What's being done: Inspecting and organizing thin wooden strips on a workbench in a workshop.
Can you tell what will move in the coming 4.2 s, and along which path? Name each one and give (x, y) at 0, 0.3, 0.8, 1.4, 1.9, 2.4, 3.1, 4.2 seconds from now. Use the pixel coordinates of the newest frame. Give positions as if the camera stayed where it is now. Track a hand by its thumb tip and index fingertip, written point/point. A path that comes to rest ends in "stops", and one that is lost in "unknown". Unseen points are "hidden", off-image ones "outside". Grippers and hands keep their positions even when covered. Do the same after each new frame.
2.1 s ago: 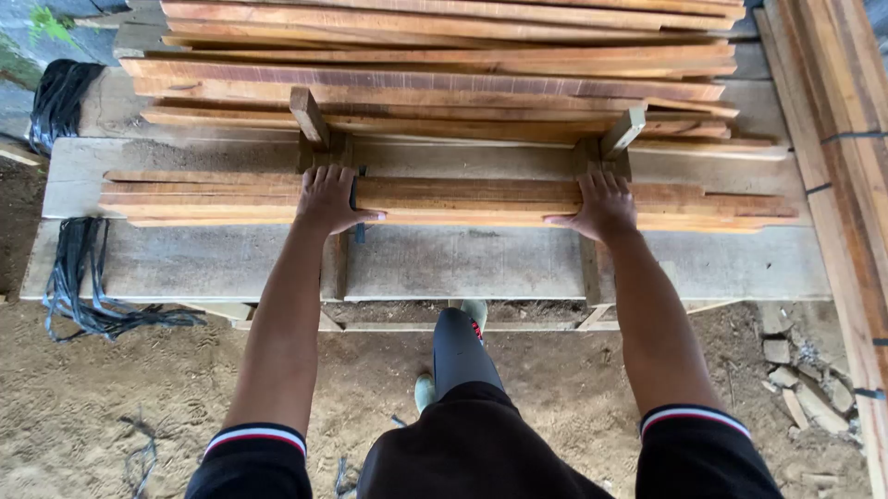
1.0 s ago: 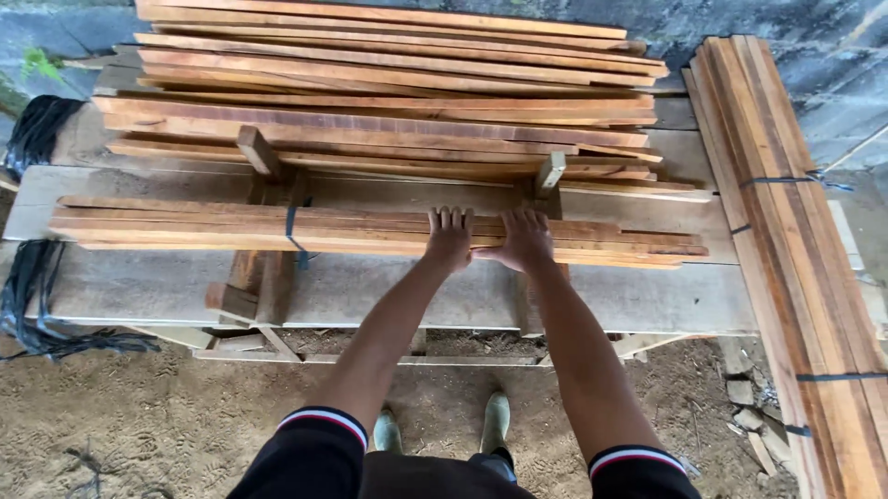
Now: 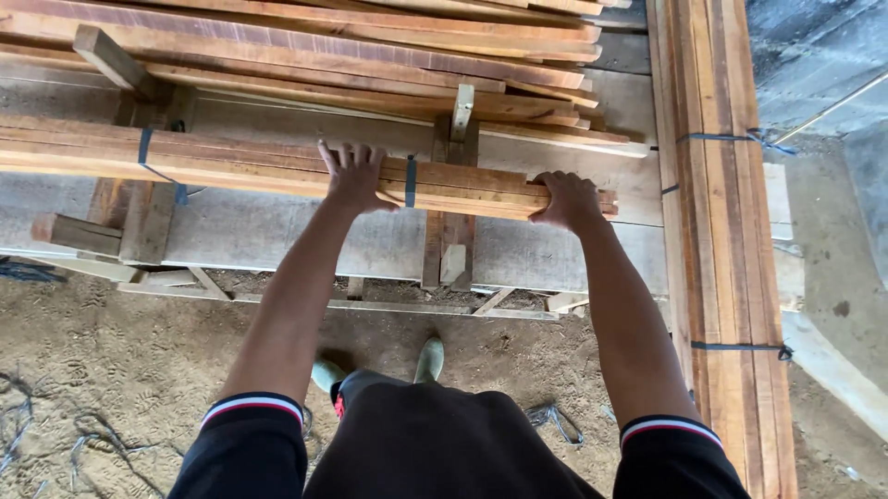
strap-tied bundle of wooden strips: (277, 168) (280, 173) (283, 178) (283, 176) (297, 185) (308, 186) (307, 190) (312, 193)
left hand: (391, 211)/(379, 153) (419, 216)/(429, 163) (423, 217)/(428, 169) (425, 218)/(432, 170) (266, 217)/(260, 151) (267, 204)/(264, 151) (266, 207)/(264, 158) (265, 209)/(275, 161)
right hand: (532, 221)/(537, 184) (540, 227)/(541, 185) (525, 225)/(539, 185) (493, 217)/(506, 178) (498, 218)/(517, 176) (346, 230)/(369, 158) (332, 219)/(353, 173) (337, 211)/(354, 171)

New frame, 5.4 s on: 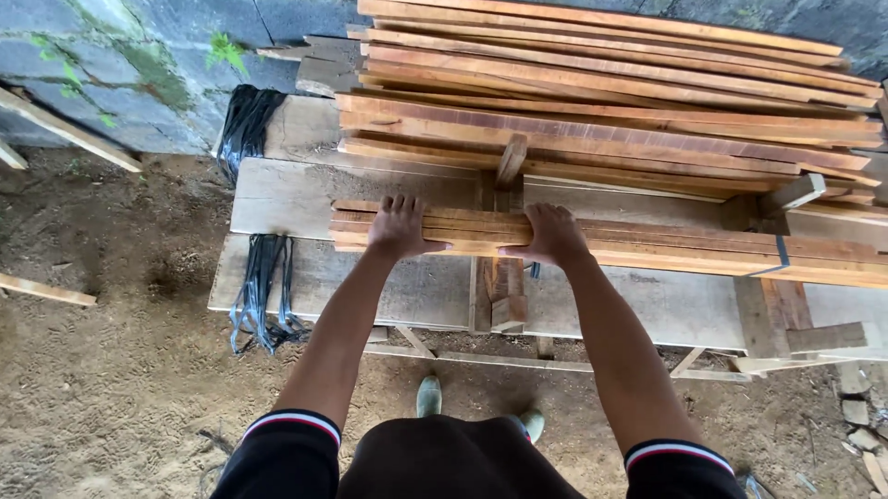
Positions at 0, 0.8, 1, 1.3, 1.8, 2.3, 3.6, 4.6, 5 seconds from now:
left hand: (447, 250)/(421, 206) (450, 248)/(421, 206) (448, 247)/(422, 209) (450, 245)/(424, 206) (442, 244)/(431, 205) (297, 196)/(338, 189) (329, 186)/(349, 184) (409, 200)/(400, 200) (412, 204)/(401, 203)
right hand: (505, 255)/(529, 219) (510, 251)/(533, 219) (509, 251)/(533, 217) (514, 252)/(536, 217) (508, 258)/(531, 223) (479, 256)/(503, 218) (432, 250)/(455, 217) (526, 242)/(554, 212) (530, 245)/(554, 211)

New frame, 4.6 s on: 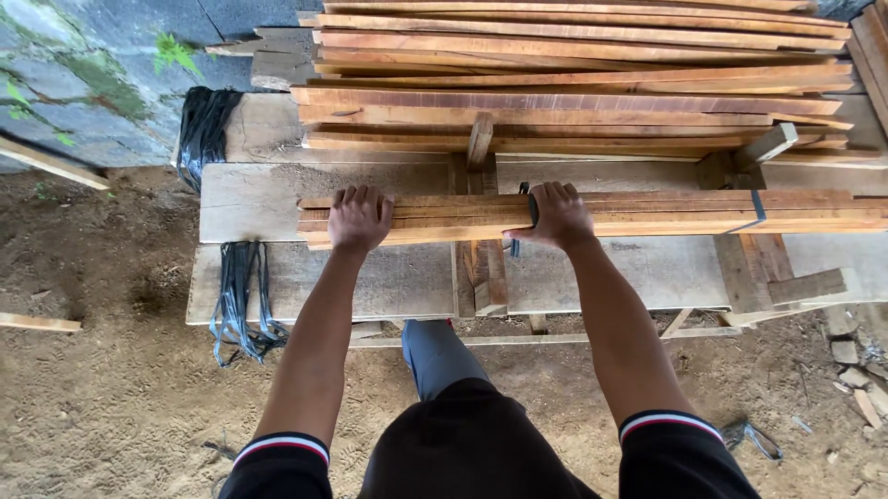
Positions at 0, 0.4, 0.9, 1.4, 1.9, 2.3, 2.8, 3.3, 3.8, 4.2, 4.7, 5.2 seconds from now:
strap-tied bundle of wooden strips: (638, 213) (642, 207) (640, 204) (646, 208) (625, 203) (635, 206) (629, 189) (616, 186) (632, 181) (633, 181) (619, 189) (620, 180)
left hand: (384, 201)/(375, 202) (388, 205)/(377, 205) (522, 196)/(500, 191) (528, 193)/(509, 189) (573, 223)/(544, 174) (607, 222)/(583, 183) (604, 187)/(564, 168) (574, 169)/(560, 159) (616, 173)/(608, 145) (549, 191)/(567, 159) (528, 215)/(549, 169) (520, 186)/(525, 156)
right hand: (510, 230)/(535, 196) (515, 232)/(535, 195) (511, 228)/(529, 191) (668, 232)/(675, 181) (684, 225)/(706, 176) (684, 230)/(702, 186) (691, 186)/(697, 160) (670, 173)/(684, 163) (633, 198)/(639, 156) (709, 212)/(723, 166) (717, 211)/(708, 165) (738, 192)/(725, 155)

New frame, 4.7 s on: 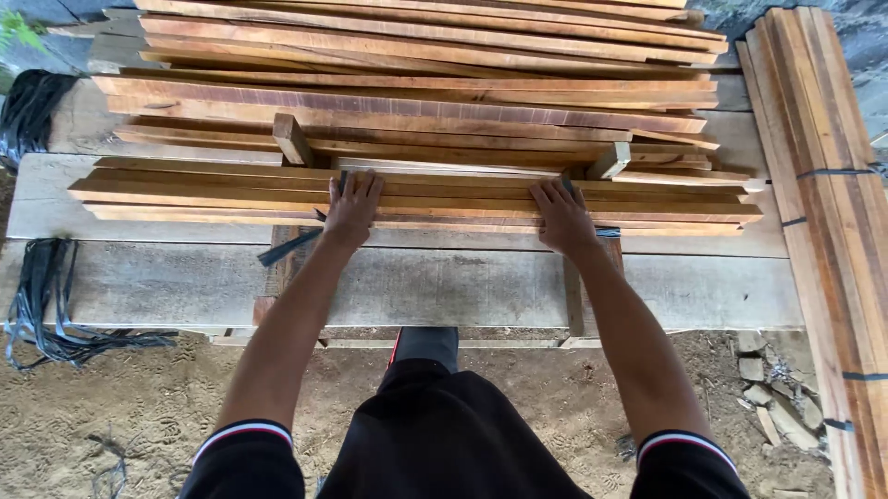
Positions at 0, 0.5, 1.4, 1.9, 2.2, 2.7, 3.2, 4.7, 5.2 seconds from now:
strap-tied bundle of wooden strips: (450, 202) (443, 193) (450, 190) (448, 185) (442, 188) (444, 187) (447, 190) (450, 222) (453, 235)
left hand: (364, 224)/(380, 178) (347, 193)/(352, 163) (390, 203)/(424, 161) (377, 203)/(393, 152) (369, 207)/(387, 162) (375, 206)/(384, 165) (391, 210)/(393, 135) (399, 244)/(384, 199) (408, 248)/(387, 209)
right hand: (545, 231)/(532, 184) (552, 212)/(544, 175) (517, 213)/(504, 160) (524, 214)/(523, 163) (523, 217)/(519, 170) (525, 213)/(522, 170) (501, 212)/(522, 162) (505, 244)/(530, 206) (510, 255)/(532, 222)

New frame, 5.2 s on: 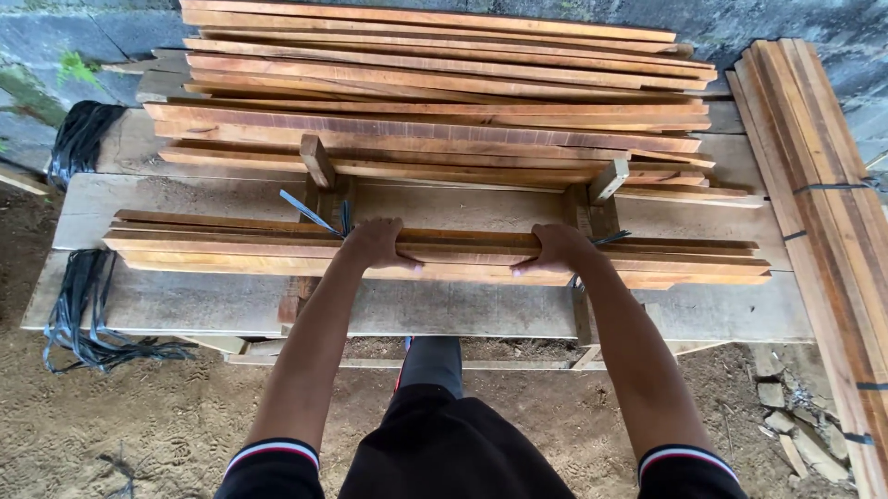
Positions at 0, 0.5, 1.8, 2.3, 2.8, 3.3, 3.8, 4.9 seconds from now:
strap-tied bundle of wooden strips: (461, 256) (466, 233) (466, 224) (463, 224) (465, 225) (464, 229) (450, 249) (598, 164)
left hand: (418, 268)/(398, 232) (415, 228)/(403, 199) (411, 225)/(407, 192) (415, 226)/(409, 192) (419, 230)/(408, 192) (419, 232)/(408, 202) (412, 258)/(404, 280) (503, 144)/(507, 154)
right hand: (515, 275)/(536, 245) (517, 230)/(536, 202) (526, 223)/(532, 199) (526, 226)/(532, 201) (526, 225)/(531, 199) (514, 232)/(529, 207) (467, 223)/(494, 229) (625, 203)/(682, 168)

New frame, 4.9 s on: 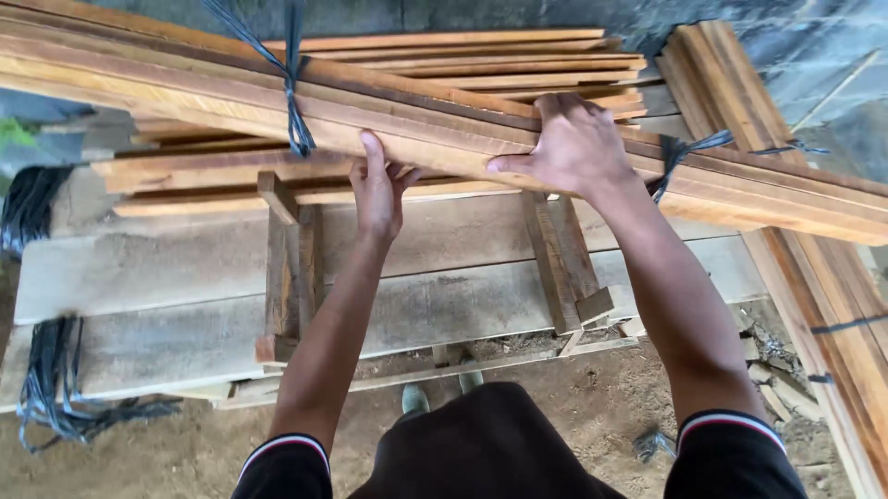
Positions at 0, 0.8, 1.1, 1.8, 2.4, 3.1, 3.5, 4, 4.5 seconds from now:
strap-tied bundle of wooden strips: (465, 136) (731, 154) (811, 197) (850, 224) (838, 217) (838, 235) (851, 233) stops
left hand: (367, 140)/(384, 147) (689, 111)/(639, 106) (787, 155)/(718, 147) (842, 180)/(765, 178) outside/(774, 164) (848, 228)/(794, 181) (859, 221)/(809, 174) (873, 217)/(819, 167) (856, 223)/(812, 171)
right hand: (494, 170)/(541, 119) (739, 198)/(829, 176) (825, 245)/outside (860, 269)/outside (822, 254)/(868, 269) (825, 273)/(864, 264) (834, 269)/(872, 259) (841, 269)/(880, 257) (841, 265)/(878, 256)

